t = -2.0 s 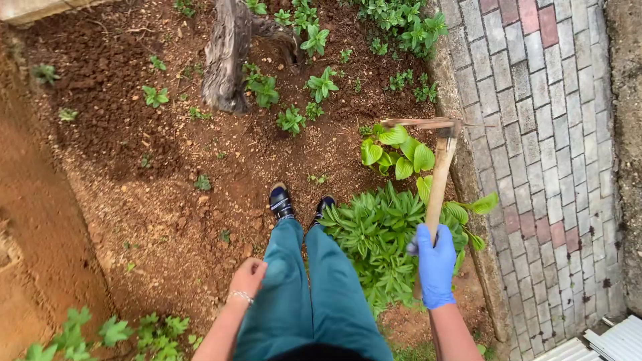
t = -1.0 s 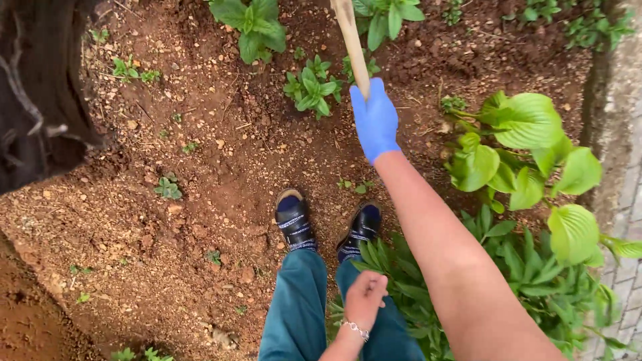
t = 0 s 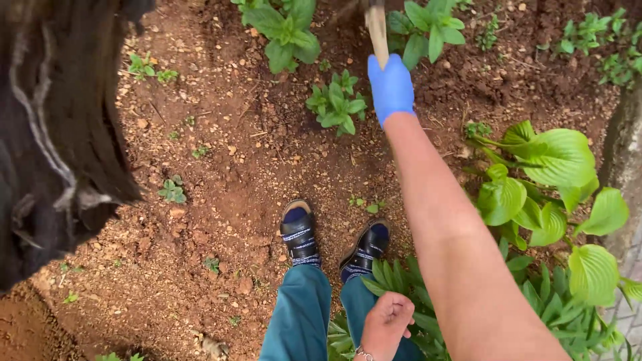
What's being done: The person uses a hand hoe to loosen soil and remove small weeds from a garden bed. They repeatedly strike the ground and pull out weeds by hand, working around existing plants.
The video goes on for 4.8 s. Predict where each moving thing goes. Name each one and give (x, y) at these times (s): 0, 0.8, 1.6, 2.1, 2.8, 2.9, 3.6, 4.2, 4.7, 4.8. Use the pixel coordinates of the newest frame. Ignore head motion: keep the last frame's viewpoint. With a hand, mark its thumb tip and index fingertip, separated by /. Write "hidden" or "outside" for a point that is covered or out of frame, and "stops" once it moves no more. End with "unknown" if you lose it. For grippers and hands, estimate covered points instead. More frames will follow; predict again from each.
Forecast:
wooden-handled hand hoe: (380, 52) (412, 80) (456, 8) (419, 25) (514, 97) (514, 115) (451, 130) (455, 139) (458, 127) (433, 132)
left hand: (410, 304)/(411, 308) (419, 299)/(418, 301) (421, 295)/(418, 297) (426, 294)/(421, 294) (423, 292)/(421, 292) (417, 289)/(418, 291) (387, 274)/(390, 276) (385, 279)/(389, 280) (384, 279)/(386, 280) (381, 275)/(384, 276)
right hand: (372, 57)/(380, 72) (403, 84)/(400, 94) (451, 20)/(456, 30) (420, 63)/(431, 62) (486, 105)/(490, 116) (499, 123)/(497, 135) (443, 137)/(437, 150) (447, 147)/(439, 161) (449, 127)/(440, 142) (424, 141)/(417, 153)

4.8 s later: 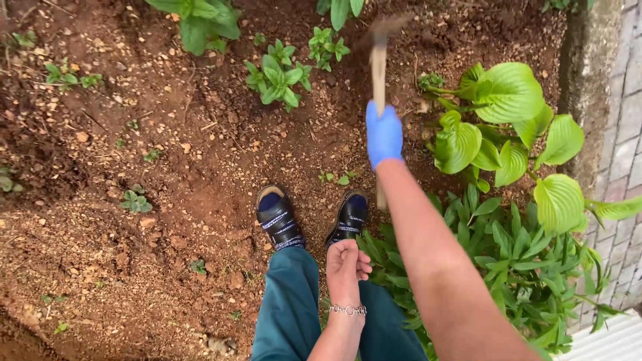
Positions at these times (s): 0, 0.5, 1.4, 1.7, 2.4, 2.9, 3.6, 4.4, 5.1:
wooden-handled hand hoe: (379, 92) (352, 120) (369, 133) (424, 77) (377, 161) (377, 106) (373, 173) (325, 157) (317, 172)
left hand: (352, 245)/(355, 245) (354, 243)/(356, 243) (353, 249)/(355, 247) (354, 250)/(358, 249) (352, 246)/(358, 251) (351, 247)/(355, 247) (342, 244)/(349, 240) (342, 261)/(344, 260) (340, 259)/(340, 256)
right hand: (371, 103)/(368, 117) (347, 122)/(343, 143) (361, 137)/(360, 156) (418, 80)/(413, 98) (371, 167)/(375, 180) (370, 113)/(372, 131) (372, 187)/(388, 194) (323, 167)/(340, 161) (315, 183)/(334, 170)

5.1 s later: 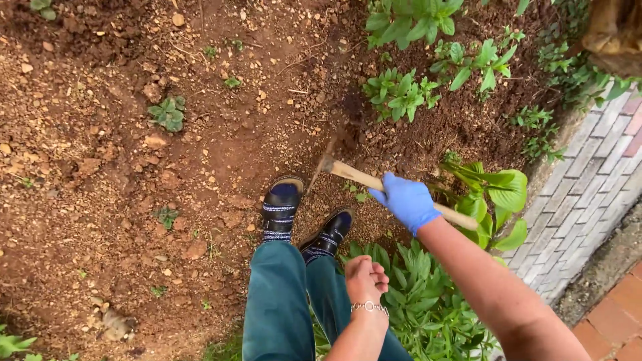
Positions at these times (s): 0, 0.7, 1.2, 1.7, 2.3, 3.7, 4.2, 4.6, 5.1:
wooden-handled hand hoe: (375, 183) (384, 164) (366, 185) (291, 207) (296, 196) (367, 99) (366, 88) (368, 95) (316, 127)
left hand: (369, 262)/(369, 259) (368, 260)/(369, 255) (359, 252)/(363, 250) (321, 235)/(343, 252) (320, 228)/(345, 247) (341, 224)/(355, 222) (339, 223)/(354, 222) (344, 222)/(358, 225) (341, 223)/(349, 224)
right hand: (371, 191)/(389, 188) (381, 170)/(396, 175) (363, 191)/(378, 200) (366, 147)/(368, 150) (364, 143)/(365, 153) (356, 101)/(366, 102) (358, 92)/(370, 95) (357, 98)/(369, 101) (300, 107)/(300, 114)

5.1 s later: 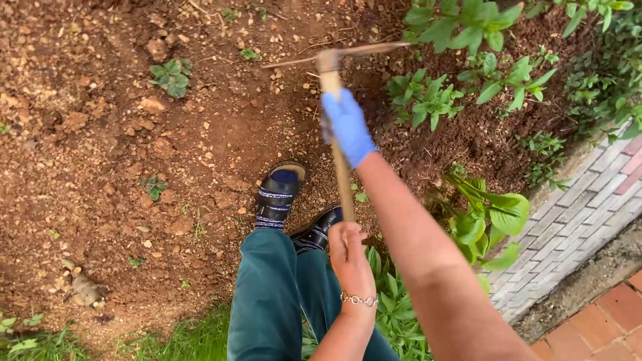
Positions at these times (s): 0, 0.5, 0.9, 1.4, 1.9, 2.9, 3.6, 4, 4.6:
wooden-handled hand hoe: (336, 120) (313, 123) stops
small dark scrap of debris: hidden hidden hidden hidden hidden hidden (369, 21) (445, 203) (593, 321)
left hand: (349, 229)/(356, 230) (353, 233)/(356, 234) (354, 233)/(358, 235) (362, 235)/(364, 236) (359, 231)/(365, 233) (351, 219)/(360, 219) (352, 211)/(360, 211) (360, 259)/(366, 266) outside
right hand: (325, 97)/(323, 104) (347, 119)/(385, 86) (362, 111)/(370, 98) (354, 104)/(382, 99) (360, 110)/(368, 113) (329, 54)/(343, 36) (363, 39)/(368, 44) (464, 180)/(460, 172) (633, 297)/(605, 304)

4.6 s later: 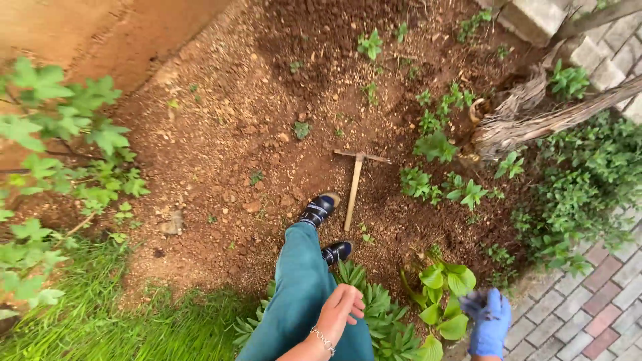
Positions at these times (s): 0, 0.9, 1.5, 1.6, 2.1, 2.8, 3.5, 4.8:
wooden-handled hand hoe: (355, 180) (355, 180) (355, 180) (355, 180) (355, 180) (354, 183) (393, 154) (383, 185)
small dark scrap of debris: (472, 304) (352, 98) hidden hidden hidden hidden hidden hidden
left hand: (352, 288)/(361, 299) (312, 137)/(314, 149) (314, 77)/(314, 89) (316, 66)/(316, 80) (307, 102)/(304, 97) (311, 158)/(311, 159) (321, 154)/(323, 157) (322, 156)/(323, 159)
right hand: (492, 291)/(479, 293) (357, 93)/(352, 94) unknown

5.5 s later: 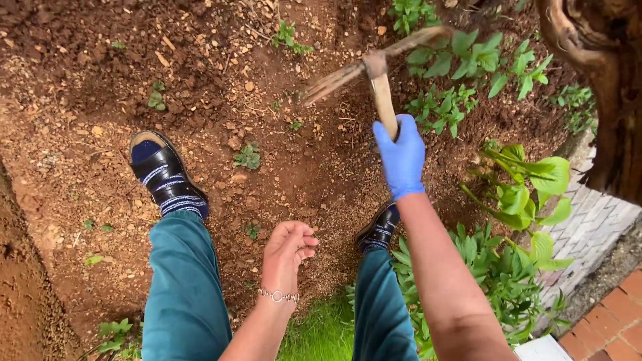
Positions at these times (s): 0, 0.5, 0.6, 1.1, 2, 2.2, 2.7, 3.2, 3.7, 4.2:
wooden-handled hand hoe: (386, 112) (381, 95) (394, 88) (410, 80) (378, 134) (388, 137) (376, 120) (389, 68) (380, 76) (386, 111)
left hand: (303, 228)/(308, 228) (303, 229)/(308, 230) (304, 230)/(310, 232) (303, 229)/(309, 230) (303, 228)/(308, 230) (303, 227)/(310, 229) (275, 223)/(281, 225) (289, 221)/(296, 222) (293, 217)/(298, 218) (293, 215)/(301, 218)
right hand: (375, 122)/(384, 126) (375, 106)/(381, 119) (388, 101)/(394, 111) (398, 99)/(408, 107) (376, 145)/(386, 150) (384, 141)/(393, 144) (374, 120)/(383, 119) (380, 85)/(384, 91) (374, 94)/(384, 102) (378, 126)/(387, 137)

